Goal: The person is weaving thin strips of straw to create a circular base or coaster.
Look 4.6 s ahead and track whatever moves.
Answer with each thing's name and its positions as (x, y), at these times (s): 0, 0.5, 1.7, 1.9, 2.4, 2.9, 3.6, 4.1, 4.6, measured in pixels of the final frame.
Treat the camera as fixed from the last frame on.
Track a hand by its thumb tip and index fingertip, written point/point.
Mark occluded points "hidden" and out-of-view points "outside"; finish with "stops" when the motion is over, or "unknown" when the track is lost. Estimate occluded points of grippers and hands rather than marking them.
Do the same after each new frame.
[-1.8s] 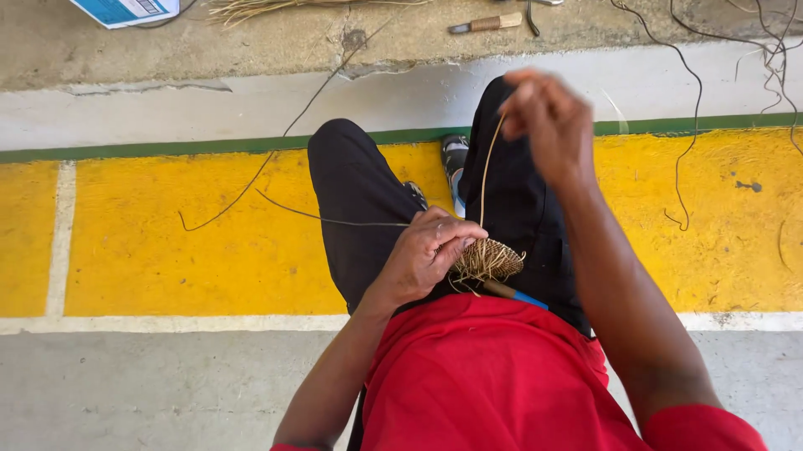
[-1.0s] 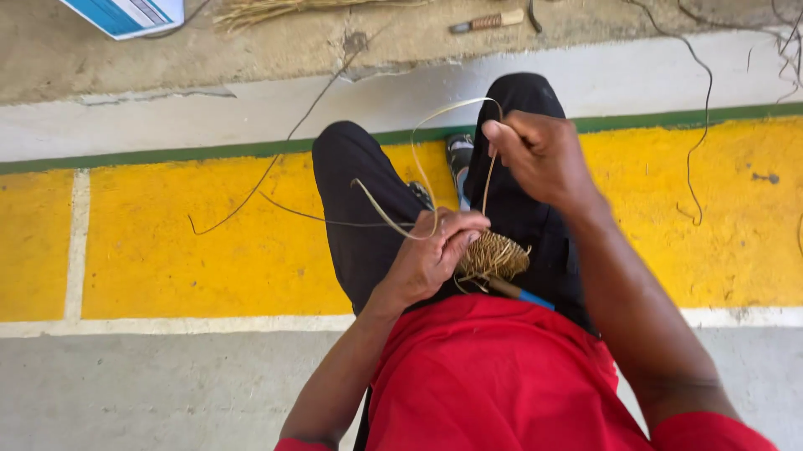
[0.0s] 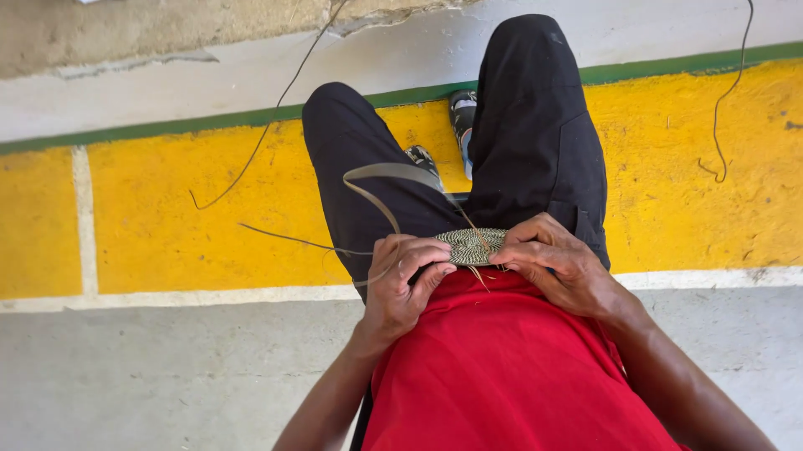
round woven straw base: (473, 247) (466, 247) (484, 235) (492, 232) (492, 223) (485, 221) (484, 227) (483, 229) (480, 243)
thin pale straw strip: (370, 173) (359, 180) (475, 151) (500, 149) (516, 145) (616, 212) (538, 32) (529, 19) (541, 78)
left hand: (455, 269)/(445, 257) (472, 266)/(435, 260) (481, 221)/(481, 211) (484, 216)/(487, 206) (483, 191)/(484, 190) (471, 189)/(482, 186) (473, 201)/(474, 192) (476, 206)/(478, 199) (477, 229)/(475, 215)
right hand: (511, 269)/(498, 255) (510, 264)/(498, 256) (496, 191)/(504, 206) (522, 159)/(523, 174) (573, 217)/(563, 203) (637, 237)/(604, 230) (511, 217)/(515, 212) (506, 213)/(510, 208) (504, 251)/(499, 232)

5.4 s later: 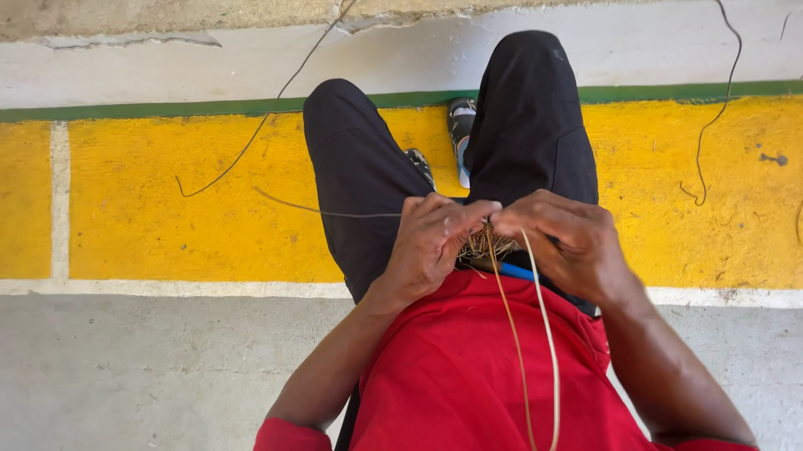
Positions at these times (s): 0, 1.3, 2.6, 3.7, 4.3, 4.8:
thin pale straw strip: (550, 345) (510, 134) (503, 163) (497, 122) (492, 131) (479, 132)
left hand: (473, 232)/(490, 215) (476, 232)/(495, 224) (481, 226)/(493, 219) (481, 206)/(488, 201) (479, 205)/(490, 204) (468, 203)/(486, 197)
right hand: (506, 227)/(502, 216) (555, 35)/(535, 55) (513, 85)/(511, 131) (510, 216)/(500, 222) (516, 220)/(502, 223) (575, 241)/(571, 237)

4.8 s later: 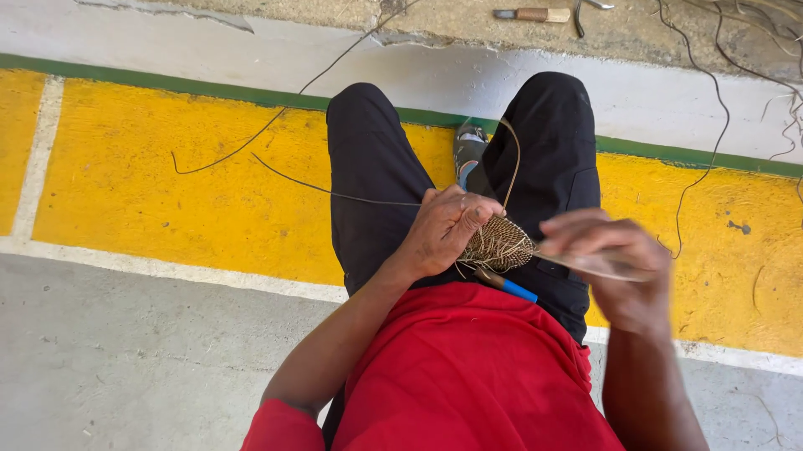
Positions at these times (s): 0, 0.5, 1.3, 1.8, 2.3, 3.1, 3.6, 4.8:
round woven straw base: (497, 243) (496, 243) (490, 245) (488, 245) (488, 246) (485, 271) (495, 273) (503, 264)
thin pale straw strip: (516, 148) (546, 65) (550, 96) (552, 149) (579, 145) (511, 366) (492, 380) (519, 247)
left hand: (487, 214)/(499, 214) (489, 224)/(499, 211) (493, 229)/(503, 209) (491, 229)/(506, 211) (488, 231)/(507, 215) (483, 287)/(477, 272) (491, 297)/(491, 284) (496, 261)/(493, 251)
right hand: (588, 261)/(586, 256) (522, 229)/(526, 221) (504, 231)/(511, 224) (503, 235)/(511, 228) (504, 242)/(511, 234) (494, 273)/(484, 266) (545, 181)/(541, 174) (535, 239)/(534, 228)

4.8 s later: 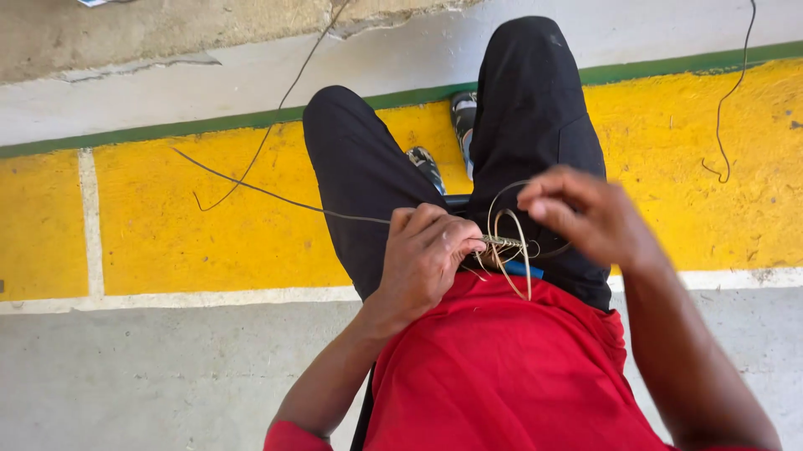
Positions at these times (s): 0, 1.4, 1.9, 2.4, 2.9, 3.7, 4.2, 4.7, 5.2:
round woven straw base: (492, 247) (491, 238) (499, 241) (488, 233) (496, 242) (495, 229) (485, 225) (478, 237) (482, 224)
thin pale straw strip: (514, 220) (532, 219) (557, 246) (518, 158) (496, 139) (522, 124) (490, 102) (443, 108) (547, 245)
left hand: (484, 245)/(478, 236) (486, 224)/(490, 217) (481, 231)/(506, 217) (475, 216)/(493, 208) (481, 222)/(497, 215) (478, 215)/(489, 208) (470, 198)/(482, 192) (473, 212)/(483, 189) (453, 186)/(477, 191)
right hand: (528, 209)/(527, 197) (515, 183)/(513, 180) (532, 222)/(530, 214) (511, 201)/(508, 187) (504, 65)/(490, 75) (480, 30)/(454, 38) (622, 210)/(613, 197) (495, 214)/(484, 200) (665, 292)/(635, 299)

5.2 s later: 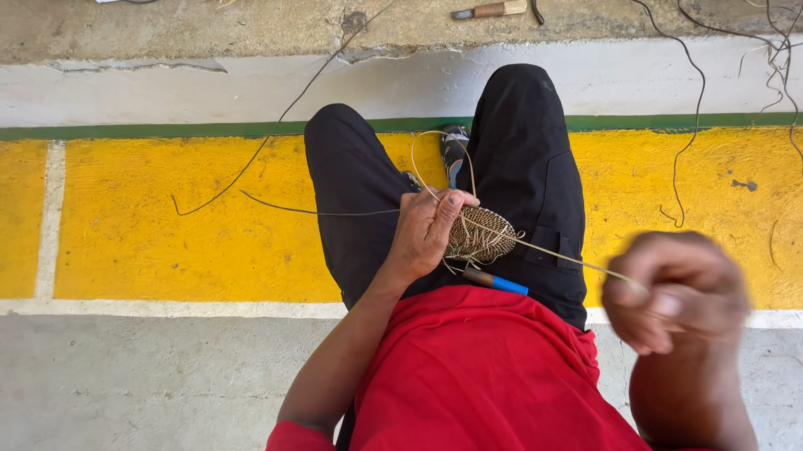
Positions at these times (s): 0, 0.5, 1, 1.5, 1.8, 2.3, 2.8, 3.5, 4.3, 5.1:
round woven straw base: (479, 234) (481, 231) (480, 231) (474, 240) (468, 224) (477, 228) (480, 235) (488, 234) (481, 231) (459, 223)
thin pale straw strip: (546, 251) (528, 96) (546, 72) (582, 96) (514, 95) (530, 107) (521, 141) (551, 206) (517, 214) (540, 151)
blue-handled awl: (497, 282) (497, 282) (497, 282) (497, 282) (488, 275) (525, 258) (514, 263) (514, 269) (512, 259) (492, 229)
left hand: (458, 194)/(475, 204) (476, 212)/(478, 198) (480, 221)/(482, 199) (475, 220)/(482, 202) (457, 204)/(448, 194) (475, 227)/(465, 211) (479, 233)/(469, 225) (482, 238)/(476, 229) (481, 233)/(471, 222) (456, 218)/(443, 200)
right hand: (648, 297)/(623, 300) (515, 231)/(520, 225) (498, 220)/(503, 213) (487, 223)/(491, 215) (501, 265)/(502, 258) (517, 275)/(507, 238) (510, 272)/(504, 241) (500, 279)/(495, 241) (499, 266)/(491, 236) (495, 238)/(483, 212)

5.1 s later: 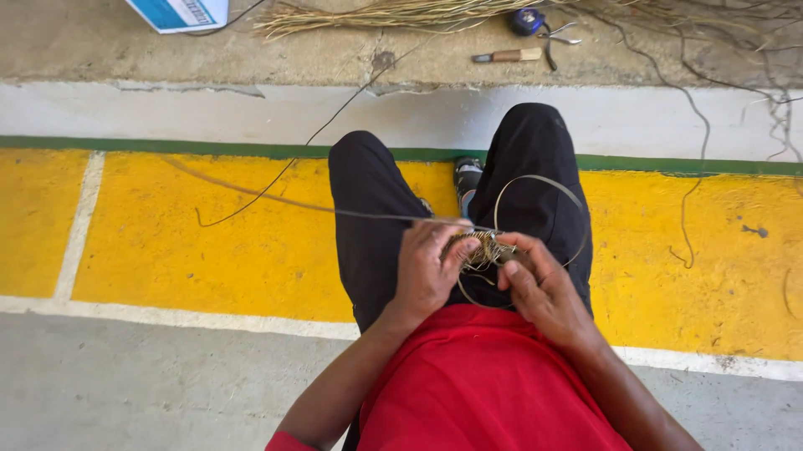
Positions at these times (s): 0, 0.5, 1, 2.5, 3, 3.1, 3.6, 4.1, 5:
round woven straw base: (479, 247) (497, 252) (504, 253) (493, 253) (496, 254) (496, 250) (500, 253) (498, 264) (493, 256)
thin pale straw strip: (558, 185) (572, 216) (582, 227) (595, 207) (602, 203) (602, 205) (611, 213) (606, 213) (611, 203)
blue-handled awl: (511, 256) (527, 275) (536, 280) (520, 273) (523, 274) (524, 275) (523, 281) (520, 281) (528, 277)
left hand: (477, 242)/(466, 225) (497, 253)/(493, 244) (498, 254)/(491, 245) (493, 264)/(490, 246) (498, 266)/(499, 248) (497, 261)/(496, 242) (496, 269)/(500, 250) stops
right hand: (512, 265)/(502, 241) (514, 281)/(509, 250) (519, 286)/(513, 252) (514, 285)/(504, 256) (513, 285)/(505, 257) (515, 286)/(506, 252) (514, 293)/(505, 261) (518, 286)/(502, 266) (518, 287)/(508, 259)

